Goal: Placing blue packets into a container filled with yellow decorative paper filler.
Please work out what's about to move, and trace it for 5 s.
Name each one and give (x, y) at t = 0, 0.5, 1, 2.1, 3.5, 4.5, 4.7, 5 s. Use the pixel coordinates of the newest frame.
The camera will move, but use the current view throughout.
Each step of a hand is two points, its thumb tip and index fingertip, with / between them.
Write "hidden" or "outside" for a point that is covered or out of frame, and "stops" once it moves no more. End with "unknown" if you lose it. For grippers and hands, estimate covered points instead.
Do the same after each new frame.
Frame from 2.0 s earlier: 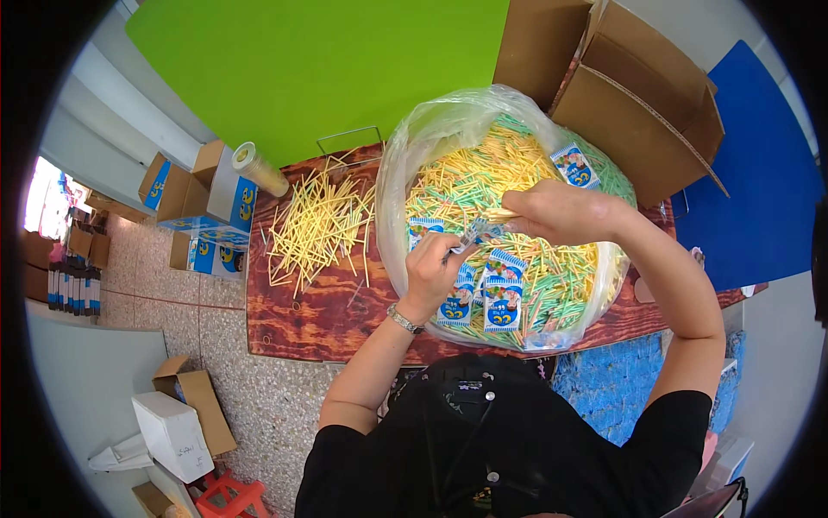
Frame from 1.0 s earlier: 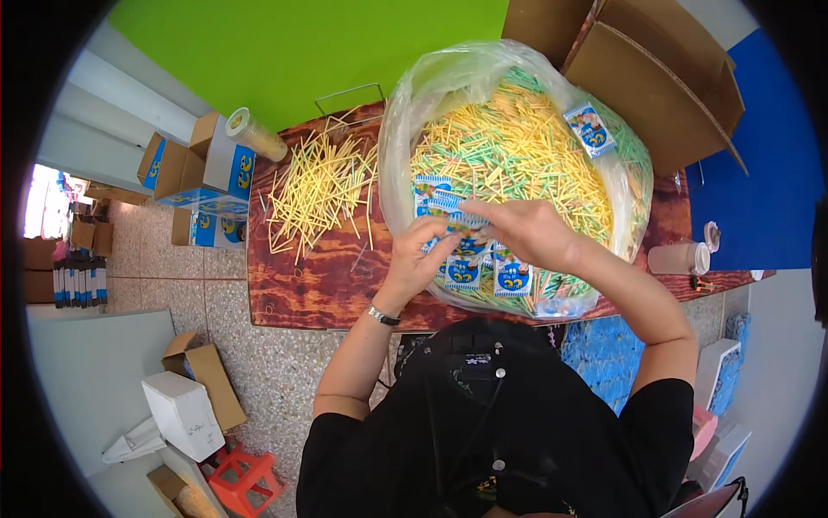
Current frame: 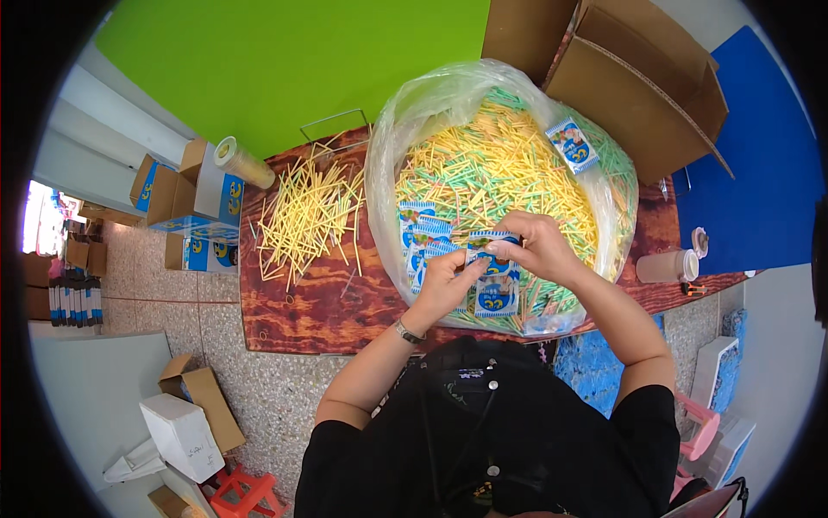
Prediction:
blue printed packet: (489, 250) (454, 227) (452, 227) (481, 149) (472, 217) (465, 225) (461, 222) (455, 239)
bunch of pastel candy straws: hidden hidden (495, 112) (506, 215) (517, 196) (479, 211) hidden hidden
left hand: (484, 266)/(481, 265) (452, 247)/(445, 251) (448, 246)/(440, 251) (474, 149)/(484, 147) (464, 233)/(452, 229) (460, 234)/(454, 229) (459, 231)/(455, 225) (440, 248)/(445, 250)
right hand: (495, 250)/(500, 242) (482, 142)/(479, 137) (491, 141)/(493, 129) (504, 218)/(495, 220) (518, 208)/(536, 209) (504, 231)/(508, 208) (489, 216)/(485, 198) (469, 242)/(450, 210)

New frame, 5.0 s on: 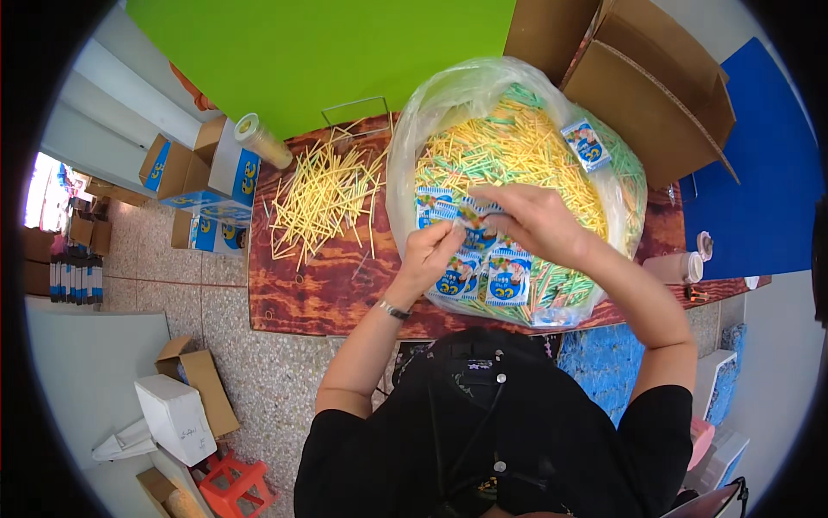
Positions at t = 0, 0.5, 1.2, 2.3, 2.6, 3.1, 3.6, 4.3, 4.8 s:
blue printed packet: (476, 223) (457, 264) hidden (454, 279) (454, 279) (454, 279) (454, 279) (454, 279) hidden
blue printed packet: hidden (508, 242) (507, 226) (480, 210) (474, 180) (503, 174) (491, 202) (491, 218) (480, 238)
bunch of pastel candy straws: hidden hidden hidden (511, 107) (529, 155) (535, 209) (533, 173) (500, 205) hidden
left hand: (459, 232)/(463, 235) (460, 289)/(460, 275) (504, 240)/(498, 247) (479, 229)/(464, 237) (483, 195)/(485, 186) (506, 184)/(512, 180) (488, 218)/(475, 215) (482, 224)/(481, 213) (474, 247)/(470, 241)
right hand: (490, 225)/(475, 192) (510, 269)/(511, 248) (511, 226)/(512, 217) (510, 121)/(511, 118) (528, 154)/(515, 159) (530, 199)/(519, 205) (533, 184)/(540, 188) (518, 213)/(517, 190) (500, 245)/(489, 212)

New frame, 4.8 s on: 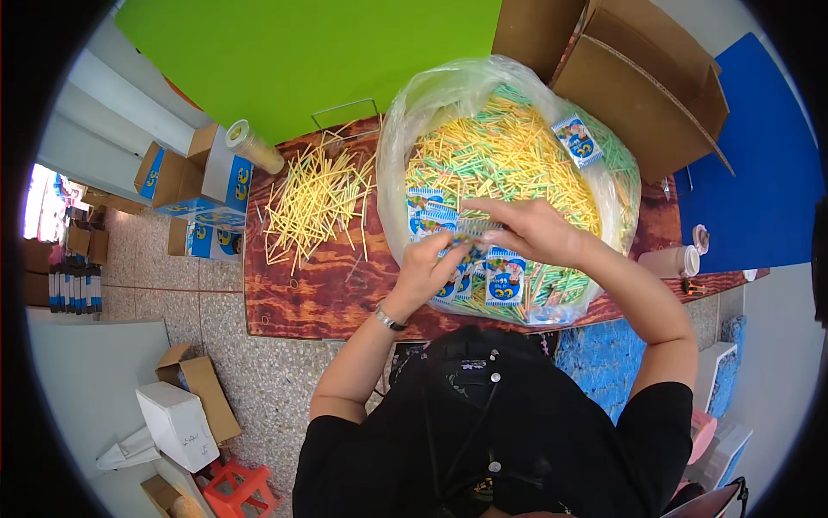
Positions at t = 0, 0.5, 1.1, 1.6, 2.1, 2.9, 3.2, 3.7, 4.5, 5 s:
blue printed packet: (468, 240) (448, 264) hidden hidden hidden (446, 276) stops
blue printed packet: hidden (499, 240) (488, 229) (477, 221) (474, 219) (479, 177) (488, 190) (447, 198) (466, 192) (454, 198)
bunch of pastel candy straws: hidden hidden hidden hidden hidden (508, 223) (502, 233) (508, 206) (492, 213) (487, 214)
left hand: (463, 248)/(459, 242) (440, 272)/(426, 258) (488, 235)/(478, 243) (478, 232)/(463, 239) (475, 229)/(460, 236) (470, 169)/(485, 160) (481, 183)/(491, 179) (451, 201)/(448, 181) (480, 206)/(477, 207) (465, 201)/(464, 204)
right hand: (489, 245)/(476, 213) (520, 250)/(514, 242) (492, 217)/(491, 208) (503, 110)/(499, 107) (490, 111)/(492, 112) (509, 211)/(502, 227) (503, 223)/(494, 232) (513, 218)/(501, 227) (496, 227)/(488, 233) (494, 229)/(492, 240)

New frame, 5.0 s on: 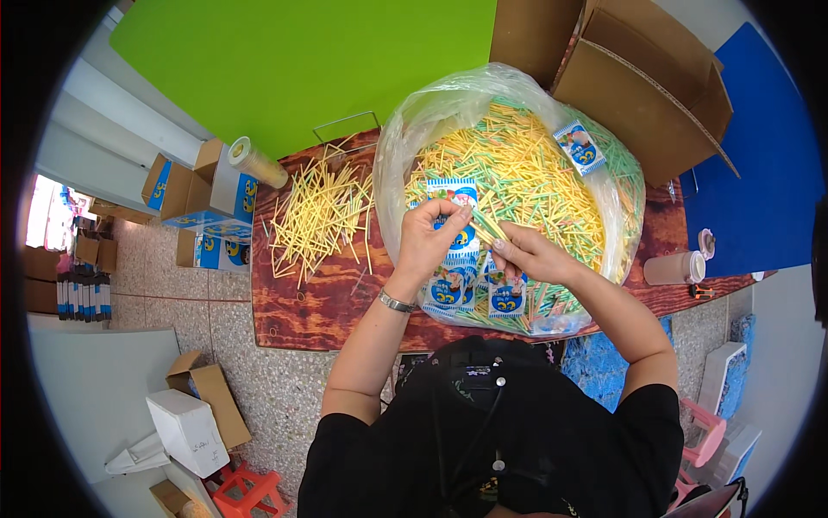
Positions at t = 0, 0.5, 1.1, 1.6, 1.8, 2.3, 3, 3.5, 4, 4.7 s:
blue printed packet: (454, 211) (297, 209) (339, 229) (404, 243) (421, 237) (475, 236) (458, 253) (444, 235) (463, 193) (462, 204)
bunch of pastel candy straws: (488, 227) (529, 194) (473, 162) (473, 162) (485, 155) (510, 187) (477, 171) (471, 174) (487, 245) (507, 232)
left hand: (466, 214)/(464, 216) (310, 204)/(309, 207) (351, 231)/(346, 226) (401, 248)/(368, 212) (422, 242)/(416, 222) (472, 238)/(473, 235) (468, 263)/(462, 259) (449, 251)/(442, 247) (470, 194)/(480, 199) (474, 211)/(479, 203)
right hand: (494, 241)/(493, 252) (529, 203)/(526, 213) (480, 166)/(475, 162) (483, 165)/(480, 161) (499, 167)/(496, 163) (509, 196)/(499, 205) (493, 175)/(493, 170) (491, 170)/(486, 164) (480, 236)/(477, 253) (511, 247)/(513, 238)

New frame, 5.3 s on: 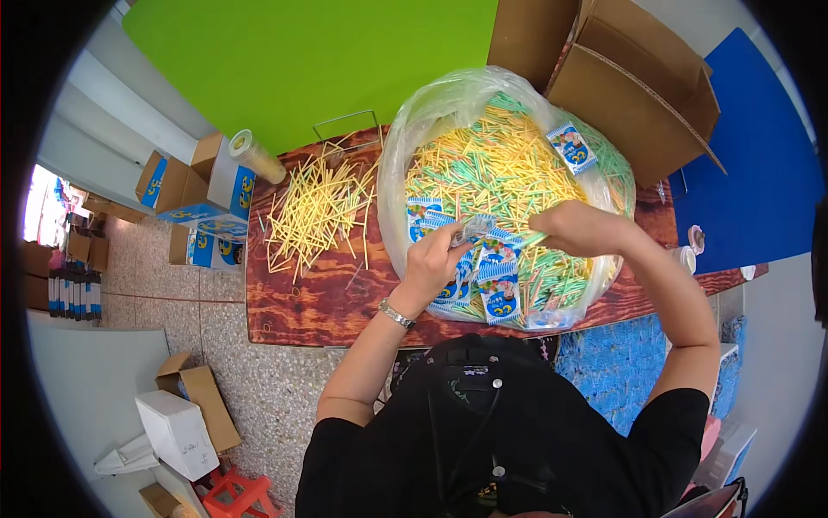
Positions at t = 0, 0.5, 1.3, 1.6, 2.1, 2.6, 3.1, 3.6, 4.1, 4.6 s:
blue printed packet: (471, 234) (444, 181) (466, 227) (464, 231) (471, 232) (458, 242) (450, 278) (453, 268) stops
blue printed packet: hidden hidden hidden hidden hidden hidden hidden (497, 251) (491, 254) (475, 246)
bunch of pastel candy straws: (530, 238) (484, 240) (501, 207) (500, 208) (496, 217) hidden hidden hidden hidden hidden
left hand: (470, 245)/(461, 228) (463, 188)/(454, 178) (476, 237)/(462, 222) (472, 239)/(462, 225) (467, 245)/(467, 224) (473, 256)/(464, 225) (445, 302)/(433, 262) (443, 280)/(433, 245) (467, 281)/(457, 252) (476, 258)/(459, 264)
right hand: (542, 243)/(547, 237) (494, 262)/(504, 248) (514, 222)/(522, 200) (514, 221)/(528, 199) (515, 226)/(525, 209) (498, 237)/(484, 216) (464, 279)/(456, 265) (506, 280)/(506, 261) (502, 259)/(502, 249) (487, 225)/(483, 219)

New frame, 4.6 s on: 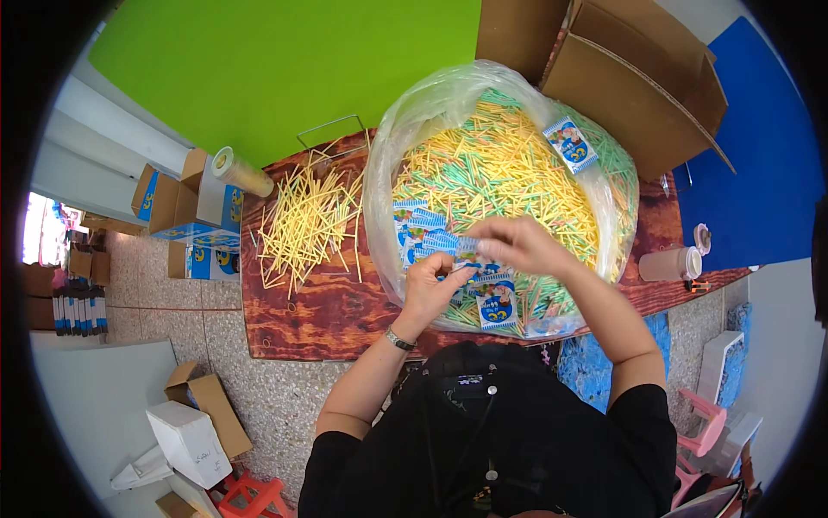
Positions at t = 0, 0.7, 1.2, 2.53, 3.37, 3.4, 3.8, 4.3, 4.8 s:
blue printed packet: (468, 259) (456, 249) (456, 238) (434, 216) (444, 247) (443, 247) (440, 250) (449, 239) (456, 236)
bunch of green candy straws: hidden (462, 171) (493, 144) (500, 201) (496, 172) (489, 173) (469, 195) (491, 180) (480, 220)
left hand: (470, 271)/(454, 277) (456, 260)/(442, 267) (459, 250)/(444, 261) (437, 218)/(449, 199) (439, 253)/(442, 247) (439, 254)/(441, 249) (437, 250)/(442, 250) (450, 242)/(453, 241) (458, 251)/(450, 248)
right hand: (481, 238)/(476, 231) (462, 182)/(470, 171) (487, 142)/(482, 150) (492, 191)/(482, 194) (497, 178)/(505, 170) (492, 183)/(499, 175) (482, 199)/(482, 195) (482, 185)/(478, 192) (476, 238)/(475, 227)

